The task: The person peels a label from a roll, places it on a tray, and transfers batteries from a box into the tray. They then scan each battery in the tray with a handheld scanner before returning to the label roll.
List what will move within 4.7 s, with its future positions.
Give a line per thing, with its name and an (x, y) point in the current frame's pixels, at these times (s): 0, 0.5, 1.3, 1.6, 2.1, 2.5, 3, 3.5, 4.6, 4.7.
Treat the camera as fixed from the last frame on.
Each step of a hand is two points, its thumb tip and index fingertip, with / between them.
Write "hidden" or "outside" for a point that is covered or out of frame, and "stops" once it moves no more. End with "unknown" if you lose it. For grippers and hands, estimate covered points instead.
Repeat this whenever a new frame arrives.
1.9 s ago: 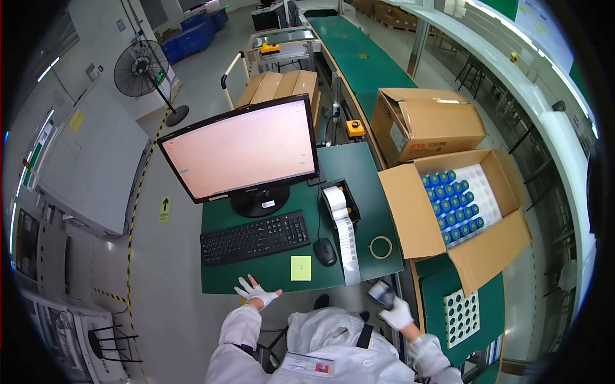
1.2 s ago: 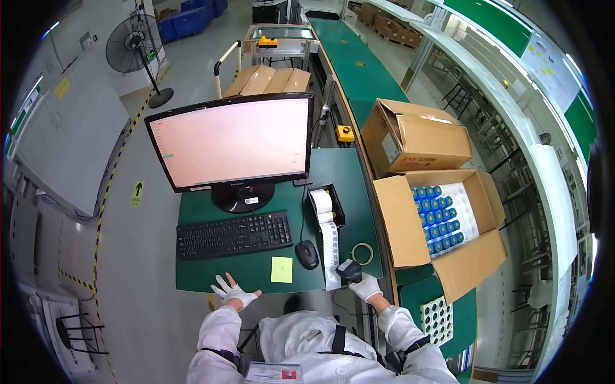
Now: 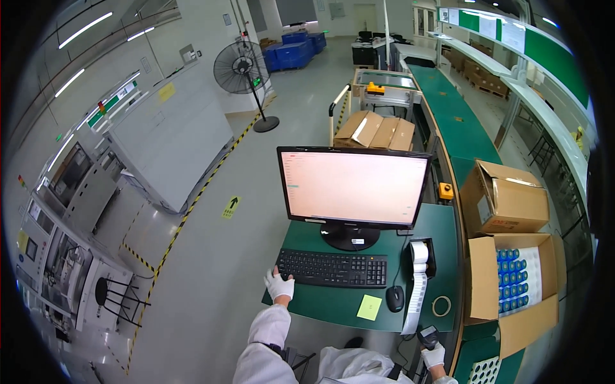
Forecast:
black handheld barcode scanner: (429, 338) (432, 350) outside outside outside outside outside stops
blue cylindrical battery: hidden hidden hidden hidden hidden hidden (543, 292) (511, 372) (499, 361) (500, 361)
left hand: (291, 277)/(275, 267) (296, 271)/(281, 262) (506, 275)/(508, 271) (516, 302)/(517, 290) (510, 296)/(511, 287) (510, 304)/(511, 293) (539, 294)/(549, 281) (529, 316)/(533, 306) (516, 291)/(519, 278) (517, 288)/(520, 275)
right hand: (423, 347)/(426, 342) (427, 360)/(431, 355) outside outside outside outside (512, 366)/(513, 361) (517, 376)/(514, 376) (498, 354)/(501, 361) (498, 355)/(502, 361)

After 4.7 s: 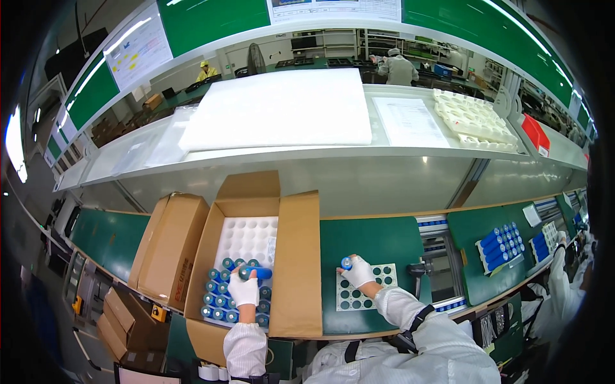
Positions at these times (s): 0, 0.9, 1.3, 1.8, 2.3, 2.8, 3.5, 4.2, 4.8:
blue cylindrical battery: (256, 274) (319, 270) (352, 265) (369, 267) stops
blue cylindrical battery: hidden hidden hidden hidden (248, 289) (288, 275) (364, 277) (391, 264) (391, 264)
left hand: (254, 272)/(241, 266) (295, 275)/(302, 265) (275, 288)/(268, 271) (265, 296)/(257, 289) (250, 288)/(238, 279) (256, 278)/(277, 274) (318, 304)/(309, 280) (260, 306)/(254, 302) (233, 303)/(224, 296)
right hand: (338, 271)/(349, 259) (323, 275)/(329, 257) (351, 268)/(359, 254) (364, 272)/(371, 260) (363, 271)/(369, 259) (325, 297)/(326, 263) (366, 273)/(368, 263) (385, 271)/(390, 260) (382, 272)/(389, 260)

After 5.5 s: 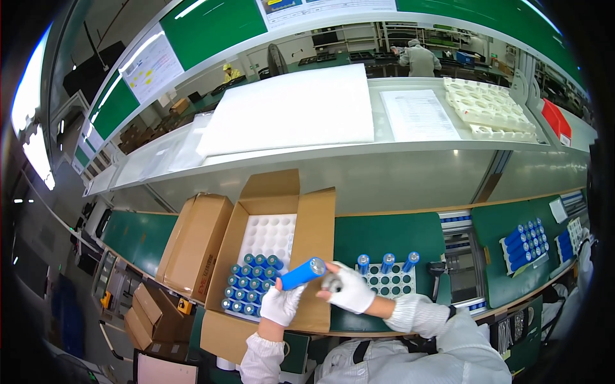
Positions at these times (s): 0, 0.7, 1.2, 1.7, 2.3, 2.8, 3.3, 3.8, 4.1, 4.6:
blue cylindrical battery: (302, 275) (377, 278) (364, 274) stops
blue cylindrical battery: hidden hidden hidden (253, 299) (316, 282) (392, 278) (391, 276) (387, 274) stops
left hand: (272, 279)/(292, 275) (279, 317)/(274, 308) (279, 317)/(271, 311) (245, 303)/(235, 293) (283, 280)/(301, 278) (280, 277)/(266, 260) (246, 312)/(240, 300) (270, 260)/(256, 251) (281, 267)/(269, 256) (260, 252)/(250, 247)
right hand: (319, 295)/(321, 265) (368, 284)/(381, 274) (357, 280)/(370, 271) (356, 281)/(371, 272) (316, 295)/(320, 271) (383, 282)/(396, 273) (382, 282)/(394, 271) stops

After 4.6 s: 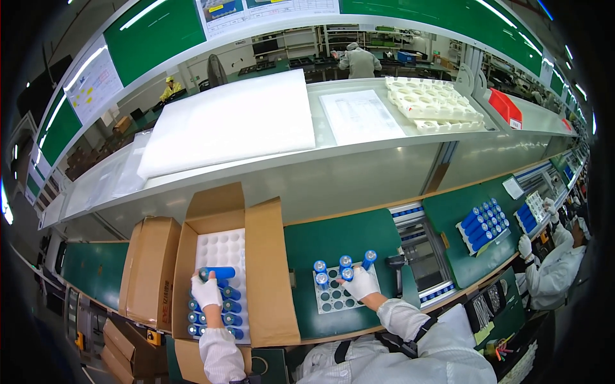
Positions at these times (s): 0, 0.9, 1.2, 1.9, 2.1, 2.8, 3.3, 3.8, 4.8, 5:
blue cylindrical battery: (217, 274) (287, 283) (364, 278) (375, 272) (374, 271) (371, 271) (370, 274) (375, 270) stops
blue cylindrical battery: hidden hidden hidden (228, 291) (220, 286) (244, 284) (272, 289) (300, 288) (333, 294) (333, 292)
left hand: (219, 270)/(208, 266) (255, 285)/(274, 279) (279, 279)/(276, 275) (227, 290)/(213, 284) (208, 288)/(200, 285) (212, 289)/(225, 277) (237, 291)/(255, 284) (269, 291)/(286, 284) (241, 306)/(228, 300) (230, 303)/(217, 298)
right hand: (343, 280)/(358, 273) (320, 292)/(318, 260) (370, 284)/(370, 267) (367, 278)/(377, 269) (365, 277)/(376, 271) (364, 277)/(377, 267) (365, 259)/(373, 261) (316, 308)/(315, 277) (327, 302)/(330, 286) (328, 300)/(335, 284)

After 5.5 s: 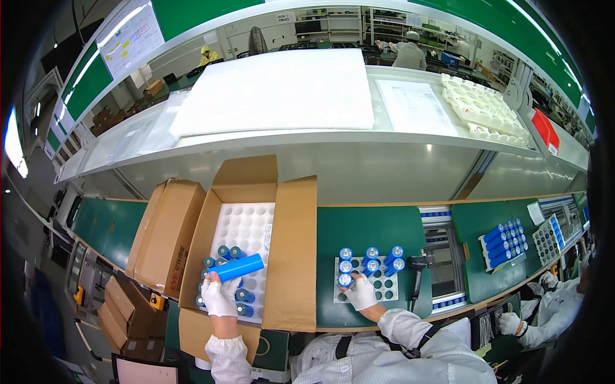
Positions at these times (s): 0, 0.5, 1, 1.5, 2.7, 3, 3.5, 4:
blue cylindrical battery: (235, 269) (275, 269) (358, 276) (375, 284) (369, 282) (370, 281) hidden hidden
blue cylindrical battery: hidden hidden hidden hidden (251, 277) (280, 268) (334, 260) (381, 275)
left hand: (209, 272)/(215, 267) (241, 272)/(260, 267) (325, 299)/(317, 271) (249, 301)/(235, 291) (236, 281)/(226, 273) (249, 269)/(261, 263) (303, 258)/(316, 256) (341, 290)/(337, 266)
right hand: (340, 290)/(350, 276) (339, 291)/(350, 271) (373, 262)/(368, 257) (370, 290)/(379, 276) (362, 289)/(375, 277) (362, 288)/(374, 276) (362, 286)/(370, 259) (395, 269)/(395, 259)

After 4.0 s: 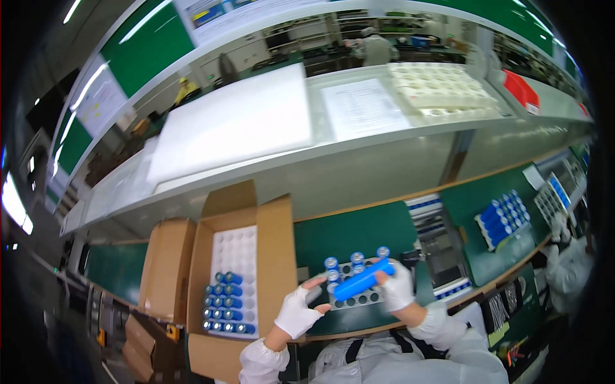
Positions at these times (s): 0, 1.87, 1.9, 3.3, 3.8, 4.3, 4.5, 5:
blue cylindrical battery: (363, 280) (388, 280) stops
blue cylindrical battery: hidden (265, 283) (271, 281) (345, 304) (342, 300) stops
blue cylindrical battery: hidden hidden hidden hidden (229, 273) (270, 282) (298, 289) (374, 298)
left hand: (324, 299)/(317, 277) (233, 286)/(245, 279) (238, 285)/(251, 278) (243, 279)/(231, 273) (230, 272)/(220, 268) (237, 280)/(257, 275) (265, 282)/(286, 280) (239, 288)/(227, 280)
right hand: (376, 273)/(378, 262) (382, 288)/(393, 274) (382, 288)/(393, 274) (337, 312)/(348, 298) (336, 306)/(349, 300) (326, 309)/(339, 288) (311, 310)/(315, 275) (368, 304)/(379, 290)

